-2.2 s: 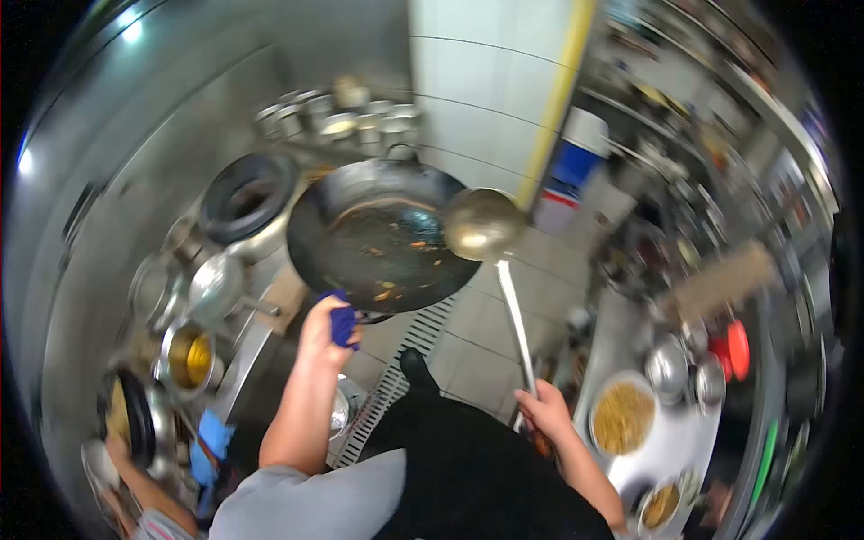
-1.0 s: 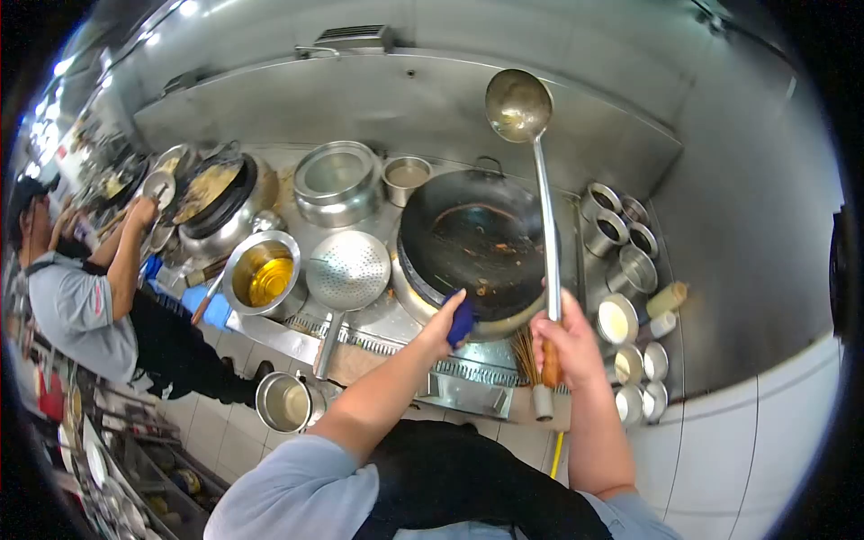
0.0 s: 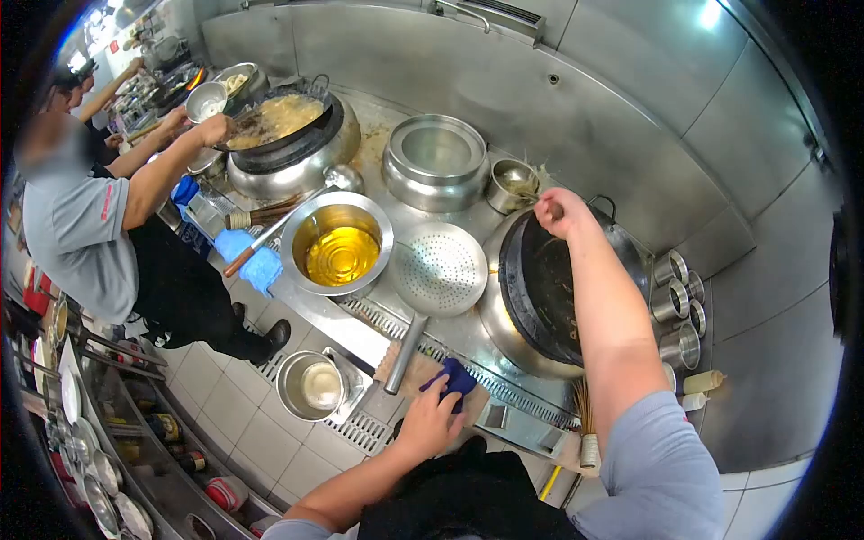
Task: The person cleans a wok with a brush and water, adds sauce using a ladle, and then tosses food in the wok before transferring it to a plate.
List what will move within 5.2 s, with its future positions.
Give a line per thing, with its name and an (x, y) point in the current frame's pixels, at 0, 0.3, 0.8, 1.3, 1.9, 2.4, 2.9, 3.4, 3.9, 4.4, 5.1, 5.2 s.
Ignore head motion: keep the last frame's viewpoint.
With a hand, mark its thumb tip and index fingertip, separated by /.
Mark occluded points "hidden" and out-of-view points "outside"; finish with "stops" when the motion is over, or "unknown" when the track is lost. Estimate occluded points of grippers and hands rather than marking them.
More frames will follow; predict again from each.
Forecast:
steel ladle with wooden grip: (529, 196) (517, 141) (469, 165) (480, 161) (512, 197) (477, 167) (475, 160) (541, 189) (639, 262) (516, 145) (548, 188) (579, 205)
perforated steel skimmer: (437, 274) (437, 274) (437, 274) (447, 279) (463, 224) (442, 231) (441, 257) stops
left hand: (460, 415)/(454, 392) (423, 452)/(419, 441) (422, 430)/(417, 418) (423, 379)/(421, 377) (439, 294)/(437, 291) (414, 321)/(399, 295) (409, 349)/(394, 329) (364, 430)/(354, 420) (336, 460)/(329, 456) (351, 487)/(345, 482) (364, 401)/(350, 397) (394, 365)/(373, 350)
right hand: (542, 197)/(549, 201) (525, 190)/(523, 196) (486, 166)/(488, 170) (475, 195)/(478, 198) (535, 230)/(539, 233) (489, 198)/(491, 199) (472, 194)/(476, 200) (580, 215)/(556, 212) (658, 314)/(653, 311) (526, 198)/(521, 196) (585, 212)/(563, 212) (623, 245)/(598, 241)

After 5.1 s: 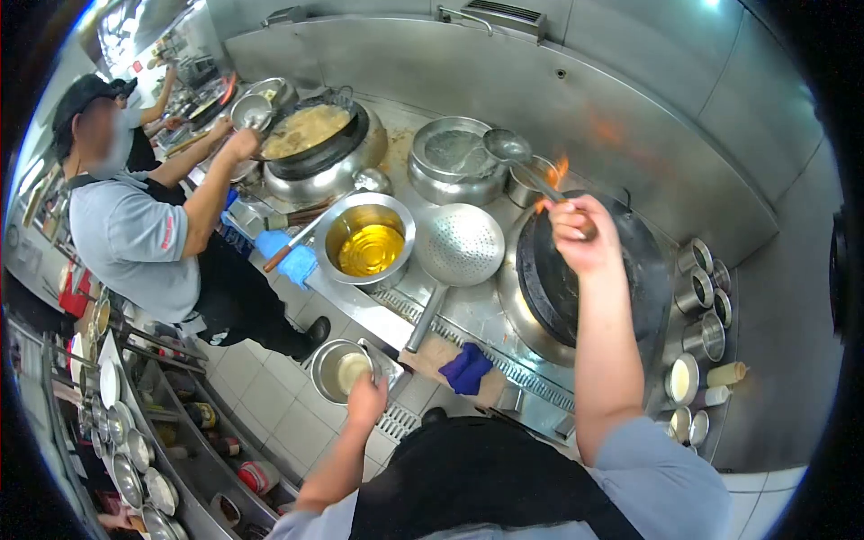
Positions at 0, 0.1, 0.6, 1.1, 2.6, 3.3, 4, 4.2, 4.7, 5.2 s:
steel ladle with wooden grip: (537, 181) (565, 193) (647, 301) (583, 325) (560, 301) (516, 298) (511, 269) (497, 223) (456, 309) (449, 304)
perforated steel skimmer: (458, 248) (458, 248) (455, 266) stops
bamboo wok brush: (608, 404) (608, 404) (608, 404) (608, 404) (615, 270) (695, 232) (702, 242) (620, 281) (568, 284) (601, 275)
left hand: (385, 383)/(374, 380) (412, 348)/(394, 335) (427, 366)/(410, 333) (553, 377)/(550, 367) (536, 354)/(534, 333) (452, 339)/(441, 339) (467, 367)/(459, 369) (463, 350)/(453, 350) (438, 398)/(428, 389) (428, 399)/(418, 375)
right hand: (574, 200)/(554, 202) (608, 228)/(585, 226) (662, 374)/(659, 361) (602, 376)/(587, 373) (642, 299)/(630, 277) (683, 286)/(691, 262) (669, 309)/(691, 276) (638, 336)/(647, 300) (594, 295)/(594, 297) (616, 294)/(616, 299)

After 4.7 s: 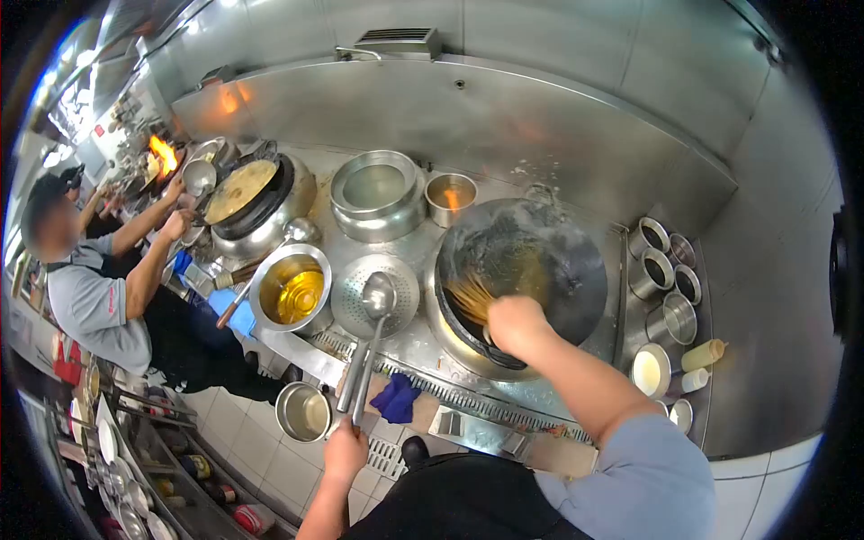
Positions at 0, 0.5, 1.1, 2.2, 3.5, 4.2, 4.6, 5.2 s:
dark blue cloth: (396, 398) (396, 398) (396, 398) (396, 398) (386, 402) (399, 418) (401, 420) (407, 422)
bamboo wok brush: (475, 302) (514, 286) (521, 294) (500, 245) (525, 299) (526, 273) (519, 304) (529, 254)
left hand: (359, 429)/(351, 421) (355, 430)/(343, 408) (518, 377)/(511, 369) (527, 376)/(511, 374) (375, 397)/(399, 383) (393, 411)/(411, 412) (397, 410)/(414, 412) (401, 408)/(419, 414)
right hand: (500, 310)/(505, 311) (534, 302)/(537, 307) (540, 315)/(543, 315) (509, 273)/(511, 278) (551, 321)/(555, 321) (548, 296)/(551, 296) (544, 312)/(548, 314) (545, 281)/(546, 283)

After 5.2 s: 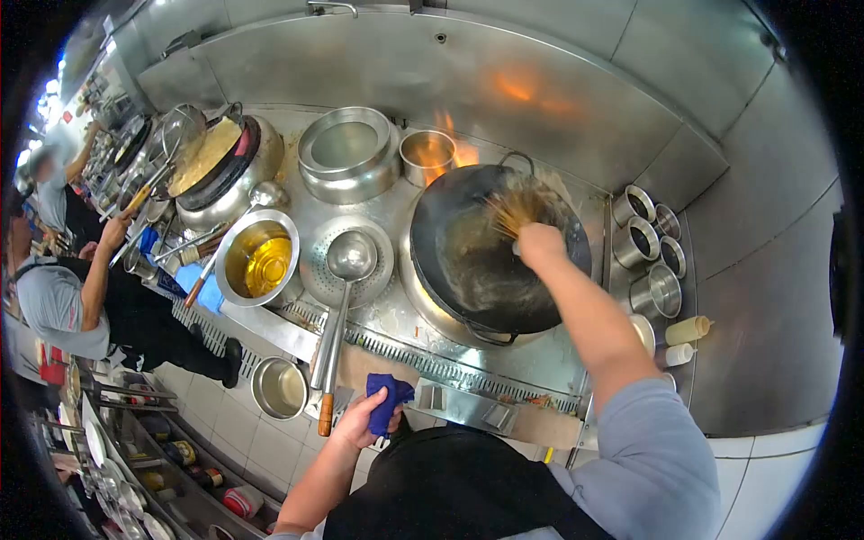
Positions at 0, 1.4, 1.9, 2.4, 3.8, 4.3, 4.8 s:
black wok: (499, 250) (499, 250) (499, 250) (502, 248) (502, 252) (551, 268) (493, 265)
dark blue cloth: (386, 401) (375, 409) (448, 373) (479, 347) (441, 354) (480, 376) (428, 357)
bamboo wok brush: (514, 217) (504, 278) (484, 205) (555, 210) (580, 409) (601, 299) (648, 304)
left hand: (379, 386)/(398, 391) (372, 398)/(382, 396) (441, 353)/(456, 366) (476, 320)/(488, 338) (451, 344)/(449, 331) (487, 380)/(480, 355) (439, 346)/(438, 337)
right hand: (530, 247)/(530, 249) (541, 273)/(535, 266) (487, 233)/(490, 232) (582, 233)/(580, 225) (541, 447)/(558, 409) (540, 326)/(562, 300) (637, 347)/(651, 315)

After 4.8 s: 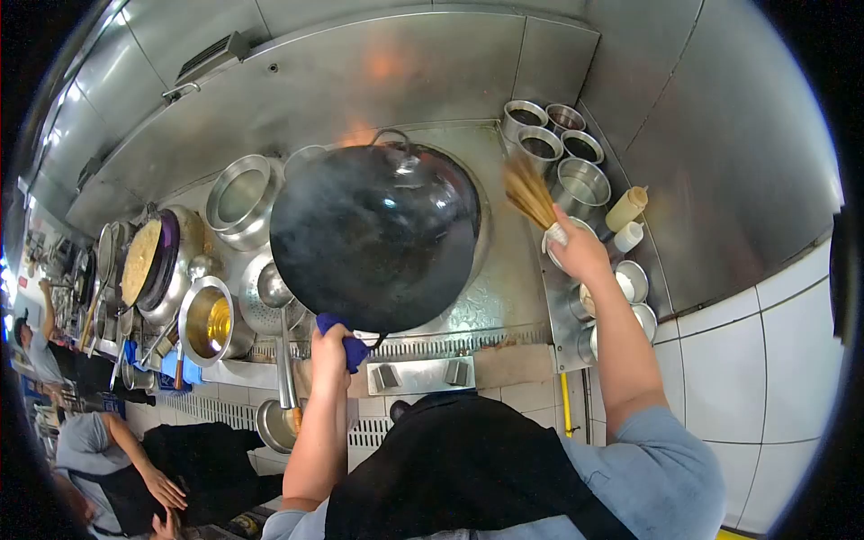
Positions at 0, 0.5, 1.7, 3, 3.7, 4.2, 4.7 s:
black wok: (375, 238) (386, 218) (382, 213) (382, 213) (382, 213) (369, 221) (387, 218)
steel ladle with wooden grip: (286, 340) (286, 340) (295, 329) (226, 167) (246, 200) (333, 176) (418, 155)
dark blue cloth: (346, 343) (379, 318) (330, 380) stops
bamboo wok brush: (535, 201) (504, 316) (441, 331) stops
left hand: (344, 329)/(343, 321) (373, 298)/(377, 303) (285, 430)/(296, 423) (291, 481)/(290, 481) (288, 462)/(287, 460) (381, 331)/(375, 304) (410, 301)/(394, 306)
right hand: (554, 249)/(556, 211) (516, 358)/(525, 322) (309, 380)/(311, 382) (219, 195)/(219, 200) (241, 211)/(246, 211) (346, 199)/(342, 203) (461, 216)/(461, 213)

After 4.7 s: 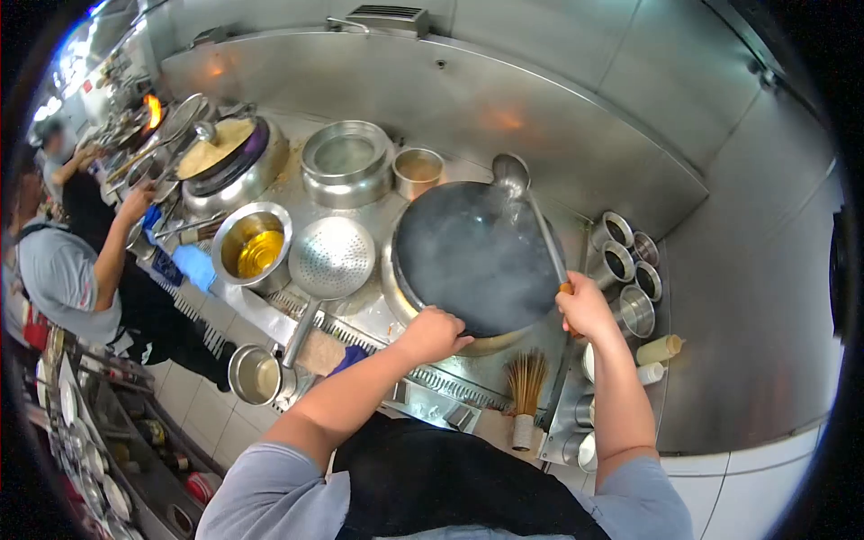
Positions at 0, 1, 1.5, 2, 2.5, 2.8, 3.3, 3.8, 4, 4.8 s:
black wok: (478, 258) (445, 236) stops
steel ladle with wooden grip: (539, 223) (349, 64) (361, 132) (347, 166) (438, 199) (495, 238) (394, 91) (325, 76) (348, 75) (569, 362)
steel swivel faucet: (350, 23) (350, 23) (350, 23) (350, 23) (350, 23) (350, 23) (350, 23) (328, 29) stops
left hand: (470, 339)/(452, 336) (293, 350)/(292, 348) (284, 336)/(284, 335) (272, 368)/(272, 369) (308, 362)/(305, 362) (336, 377)/(334, 374) (308, 375)/(307, 375) (266, 357)/(266, 358) (265, 336)/(265, 336) (409, 353)/(406, 350)
right hand: (556, 294)/(556, 291) (326, 109)/(334, 112) (353, 166)/(358, 169) (352, 169)/(354, 173) (464, 235)/(444, 231) (506, 303)/(503, 295) (388, 140)/(389, 141) (300, 111)/(310, 109) (332, 123)/(341, 117) (539, 441)/(558, 423)

